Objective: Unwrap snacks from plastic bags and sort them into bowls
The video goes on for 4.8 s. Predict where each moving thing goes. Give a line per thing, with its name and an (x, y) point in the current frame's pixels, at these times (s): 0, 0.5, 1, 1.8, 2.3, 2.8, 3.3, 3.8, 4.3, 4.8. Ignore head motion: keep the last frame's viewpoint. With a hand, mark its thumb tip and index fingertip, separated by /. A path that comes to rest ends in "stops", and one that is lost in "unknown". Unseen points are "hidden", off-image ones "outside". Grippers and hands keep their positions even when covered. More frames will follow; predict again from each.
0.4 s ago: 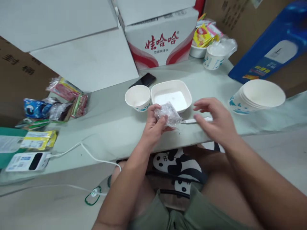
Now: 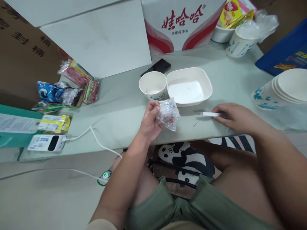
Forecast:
small wrapped biscuit packets: (167, 114) (176, 116) (173, 116) (169, 121) (170, 122) (173, 123) (179, 119) (180, 119) (171, 119) (174, 121)
clear plastic wrap from the biscuits: (168, 114) (177, 117) (175, 118) (170, 121) (172, 120) (184, 118) (186, 120) (192, 121) (177, 120) (174, 117)
white utility knife: (211, 114) (196, 118) (214, 116) (226, 113) stops
left hand: (161, 104)/(161, 105) (182, 122)/(174, 107) (177, 117)/(170, 107) (166, 112)/(163, 114) (162, 106)/(160, 114) (170, 118)/(167, 118) (153, 109)/(149, 106) (172, 121)/(172, 119) (167, 118)/(164, 115) (162, 108)/(161, 115)
right hand: (214, 119)/(214, 118) (195, 122)/(186, 119) (212, 117)/(203, 114) (184, 122)/(181, 124) (189, 118)/(188, 121) (198, 113)/(203, 105) (204, 114)/(203, 103) (180, 139)/(177, 139) (190, 124)/(184, 120) (191, 118)/(180, 112)

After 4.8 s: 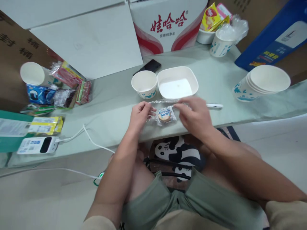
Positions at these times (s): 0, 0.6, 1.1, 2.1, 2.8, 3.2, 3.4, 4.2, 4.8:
small wrapped biscuit packets: (165, 115) (162, 112) (161, 113) (186, 105) (181, 93) (178, 87) stops
clear plastic wrap from the biscuits: (165, 111) (157, 108) (163, 112) (153, 109) (139, 103) (158, 121) (170, 127) (179, 113) (176, 123)
left hand: (153, 103)/(152, 110) (136, 96)/(135, 103) (157, 108)/(150, 112) (127, 96)/(133, 100) (112, 94)/(125, 96) (140, 105)/(143, 101) (147, 109)/(145, 106) (156, 110)/(156, 112) (155, 116)/(158, 112)
right hand: (180, 111)/(169, 106) (180, 117)/(181, 123) (166, 118)/(167, 121) (189, 107)/(195, 94) unknown

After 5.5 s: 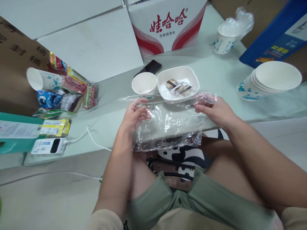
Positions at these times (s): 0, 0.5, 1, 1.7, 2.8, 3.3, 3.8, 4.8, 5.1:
clear plastic wrap from the biscuits: (169, 123) (172, 120) (176, 117) (167, 121) (165, 118) (166, 127) (167, 121) stops
left hand: (150, 107)/(148, 104) (147, 109)/(143, 106) (146, 106)/(144, 108) (151, 119)/(147, 98) (162, 108)/(160, 109) (165, 111)/(151, 96) (152, 101)/(148, 105) (153, 110)/(153, 107) (150, 102)/(155, 110)
right hand: (194, 104)/(195, 101) (200, 101)/(205, 98) (208, 97)/(207, 101) (199, 101)/(199, 92) (171, 114)/(174, 110) (175, 115)/(170, 107) (177, 112)/(173, 104) (179, 108)/(176, 104) (181, 107)/(182, 111)

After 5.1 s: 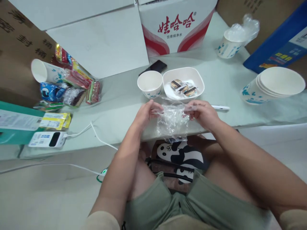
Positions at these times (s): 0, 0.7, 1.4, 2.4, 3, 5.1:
clear plastic wrap from the biscuits: (172, 121) (174, 113) (175, 112) (172, 117) (167, 106) (149, 85)
left hand: (155, 99)/(159, 107) (167, 110)/(161, 100) (161, 106)/(161, 108) (175, 111)/(170, 108) (167, 108)/(164, 104) unknown
right hand: (187, 105)/(187, 110) (180, 106)/(187, 90) (191, 103)/(186, 112) (176, 114)/(177, 107) (165, 111)/(165, 105) unknown

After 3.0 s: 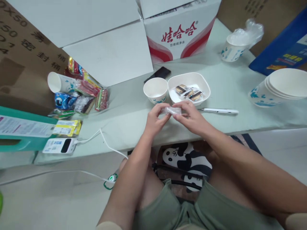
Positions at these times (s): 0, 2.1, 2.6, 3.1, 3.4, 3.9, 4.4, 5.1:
clear plastic wrap from the biscuits: (173, 111) (153, 89) stops
plastic-wrapped red and green snack sticks: (101, 100) (101, 100) (101, 100) (101, 100) (101, 100) (102, 105) (130, 94) (179, 106)

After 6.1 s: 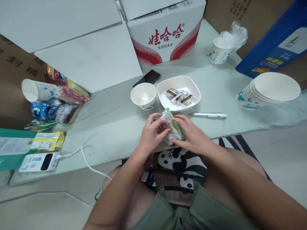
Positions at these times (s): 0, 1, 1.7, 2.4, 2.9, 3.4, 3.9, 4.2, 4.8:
white utility knife: (209, 115) (206, 114) (223, 103) (203, 85) (189, 120) (170, 124) (218, 106) (218, 109) (218, 109)
plastic-wrapped red and green snack sticks: (172, 127) (167, 123) (166, 118) (157, 119) (165, 117) (154, 111) (162, 118) (171, 118) (171, 121)
white rectangular bowl: (179, 94) (179, 94) (179, 94) (173, 95) (175, 94) stops
left hand: (169, 129)/(167, 125) (169, 134)/(168, 120) (169, 129)/(167, 118) (159, 128)/(152, 116) (169, 128)/(165, 117) (162, 121)/(148, 110) (159, 120)/(150, 114) (173, 131)/(162, 117) (169, 122)/(157, 110)
right hand: (174, 139)/(170, 119) (210, 117)/(209, 110) (226, 115)/(222, 119) (193, 99)/(196, 96) (189, 130)/(189, 121) (181, 137)/(171, 130) (218, 112)/(215, 103) (188, 133)/(184, 121) (188, 128)/(185, 119)

